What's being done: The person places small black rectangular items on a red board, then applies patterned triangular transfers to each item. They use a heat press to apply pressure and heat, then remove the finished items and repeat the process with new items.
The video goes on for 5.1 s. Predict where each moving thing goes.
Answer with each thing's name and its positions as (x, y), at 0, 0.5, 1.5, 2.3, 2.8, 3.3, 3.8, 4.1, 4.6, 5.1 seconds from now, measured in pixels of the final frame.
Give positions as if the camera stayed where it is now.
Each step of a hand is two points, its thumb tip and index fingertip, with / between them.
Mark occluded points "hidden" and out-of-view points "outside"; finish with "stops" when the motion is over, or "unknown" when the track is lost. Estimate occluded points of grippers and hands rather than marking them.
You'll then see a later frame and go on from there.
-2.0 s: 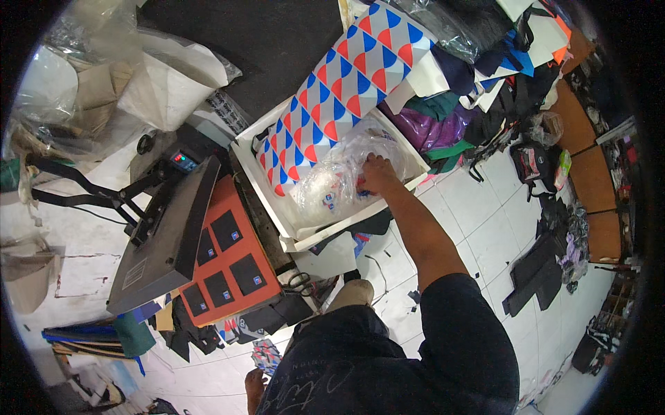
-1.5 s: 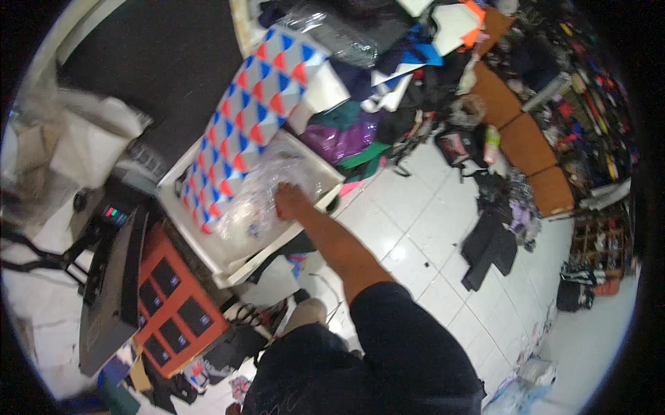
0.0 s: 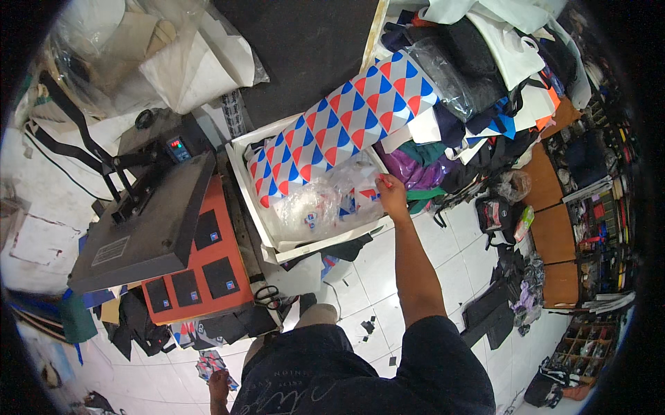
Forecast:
bunch of patterned transfer sheets: (372, 189) (369, 188) (250, 294) (196, 327) (154, 346) (148, 356) (150, 357) stops
triangular red and blue transfer: hidden hidden (273, 270) (243, 283) (201, 305) (164, 287) (171, 285) (164, 289) stops
left hand: (226, 373)/(226, 371) (236, 346)/(236, 341) (249, 292)/(253, 284) (195, 328)/(195, 321) (153, 346)/(153, 339) (146, 357)/(147, 351) (147, 359)/(148, 354) stops
right hand: (377, 181)/(378, 178) (383, 192)/(381, 183) (279, 277)/(266, 268) (256, 276)/(258, 273) (209, 302)/(213, 297) (165, 287)/(171, 281) (175, 284)/(180, 270) (170, 304)/(166, 289) (170, 311)/(166, 295) (169, 311)/(165, 295)

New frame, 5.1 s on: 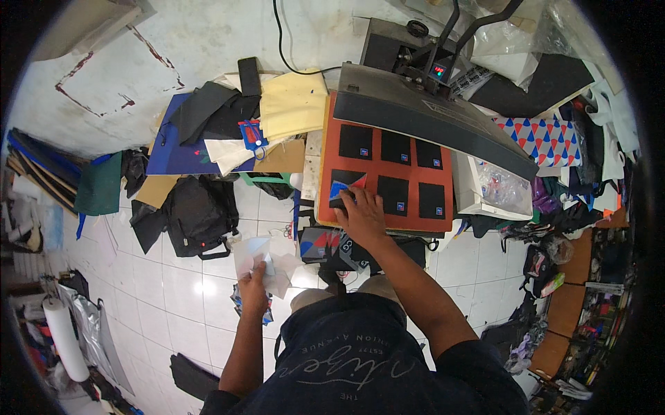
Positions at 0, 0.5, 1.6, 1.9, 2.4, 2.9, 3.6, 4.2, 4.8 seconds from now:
bunch of patterned transfer sheets: (265, 260) (266, 262) (266, 265) (267, 264) (265, 263) (263, 267) (313, 267) (363, 271) (394, 287)
left hand: (262, 264)/(260, 256) (262, 264)/(261, 257) (263, 266)/(261, 260) (263, 266)/(260, 259) (262, 266)/(261, 260) (261, 267)/(262, 261) (312, 266)/(314, 258) (366, 271)/(366, 267) (390, 273)/(387, 265)
right hand: (339, 212)/(345, 192) (339, 213)/(346, 193) (339, 212)/(346, 193) (339, 212)/(347, 193) (339, 211)/(346, 191) (358, 239)/(361, 225) (336, 263)/(341, 243) (377, 257)/(375, 253) (436, 243)/(428, 239)

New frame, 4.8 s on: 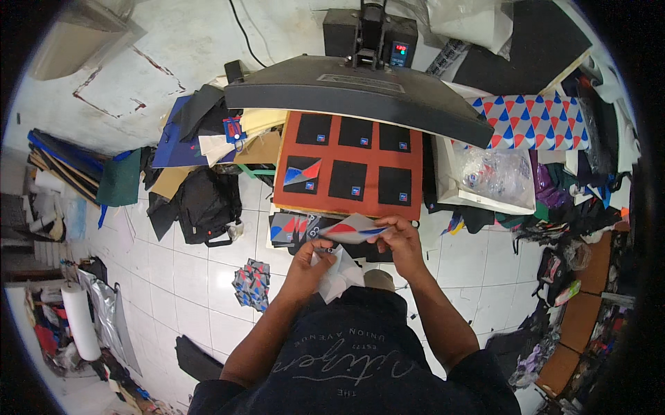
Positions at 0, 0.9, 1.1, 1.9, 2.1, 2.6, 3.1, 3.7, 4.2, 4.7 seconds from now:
bunch of patterned transfer sheets: (338, 273) (344, 264) (349, 272) (328, 283) (329, 277) (313, 277) (312, 280) stops
grey, red and blue transfer: (355, 229) (360, 225) (357, 222) (339, 241) (340, 237) (348, 178) stops
left hand: (334, 258)/(333, 250) (338, 248)/(341, 246) (349, 258)/(347, 254) (330, 261)/(328, 260) (326, 257)/(326, 256) (307, 262)/(308, 262) (305, 265)/(306, 265) (311, 270)/(310, 269) stops
right hand: (382, 229)/(376, 224) (376, 223)/(379, 216) (369, 226)/(367, 217) (359, 227)/(360, 222) (361, 221)/(362, 218) (366, 167)/(369, 167) (367, 171)/(371, 169) (368, 169)/(373, 168) (375, 176)/(380, 168) (360, 189)/(366, 175)

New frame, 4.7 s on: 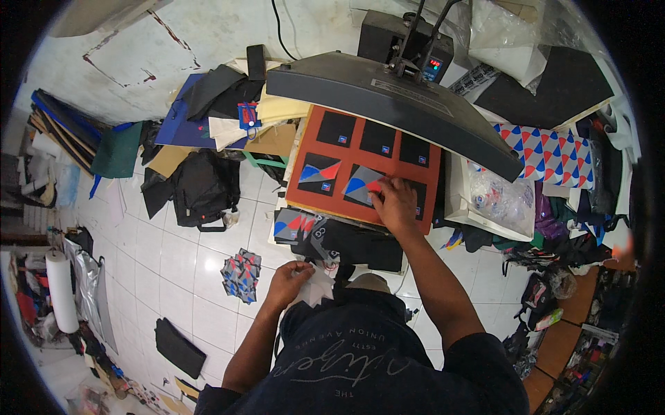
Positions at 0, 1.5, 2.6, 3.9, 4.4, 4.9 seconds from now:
bunch of patterned transfer sheets: (315, 286) (338, 268) (346, 261) (370, 266) (342, 279) (334, 276)
grey, red and blue transfer: hidden hidden (386, 231) (385, 227) (406, 195) (407, 196)
left hand: (312, 272)/(310, 270) (332, 260)/(331, 251) (342, 252)/(341, 240) (362, 250)/(363, 243) (337, 268)/(335, 259) (327, 267)/(327, 259)
right hand: (373, 196)/(381, 183) (348, 262)/(352, 255) (400, 243)/(399, 235) (402, 228)/(409, 219) (421, 201)/(429, 197) (403, 216)/(413, 203)

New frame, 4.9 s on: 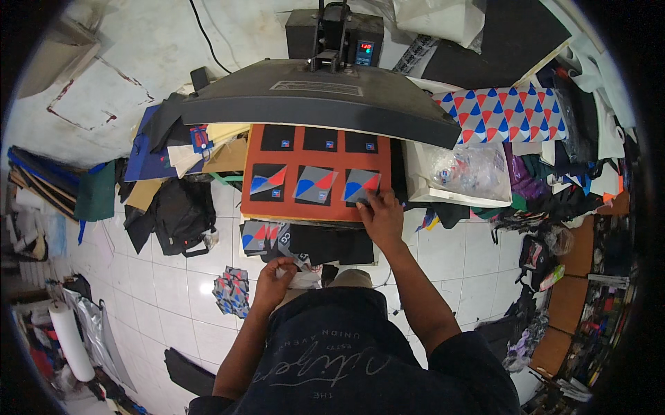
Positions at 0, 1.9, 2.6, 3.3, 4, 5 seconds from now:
bunch of patterned transfer sheets: (303, 278) (300, 282) (310, 268) (290, 253) (261, 250) (236, 269)
triangular red and blue transfer: hidden hidden hidden (306, 230) (276, 234) (244, 230)
left hand: (294, 271)/(294, 263) (292, 274)/(290, 266) (302, 258)/(298, 246) (286, 248)/(284, 243) (259, 245)/(255, 232) (234, 266)/(233, 249)
right hand: (361, 207)/(369, 192) (363, 211)/(375, 196) (318, 273)/(322, 269) (319, 239)/(320, 238) (301, 238)/(293, 228) (241, 237)/(241, 240)

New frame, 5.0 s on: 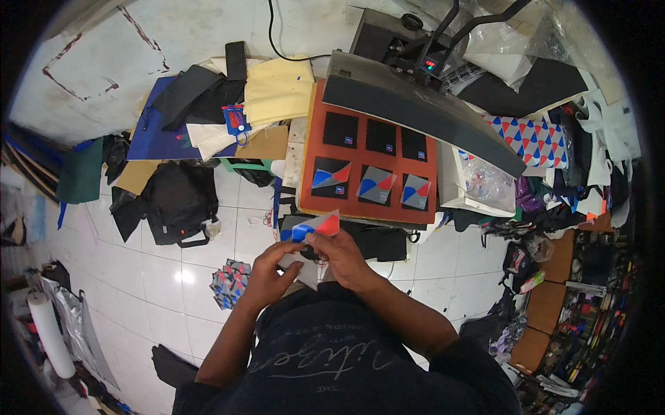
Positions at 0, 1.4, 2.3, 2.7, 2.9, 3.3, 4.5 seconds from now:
bunch of patterned transfer sheets: (304, 270) (280, 284) stops
triangular red and blue transfer: (316, 227) (339, 126) (337, 131) (334, 131) (334, 131) (335, 131) (341, 130)
left hand: (301, 267)/(301, 248) (279, 284)/(270, 268) stops
right hand: (314, 236)/(309, 238) (333, 146)/(340, 131) (328, 150)/(341, 134) (329, 150)/(341, 133) (329, 150)/(340, 133) (328, 150)/(340, 135) (371, 147)/(376, 138)

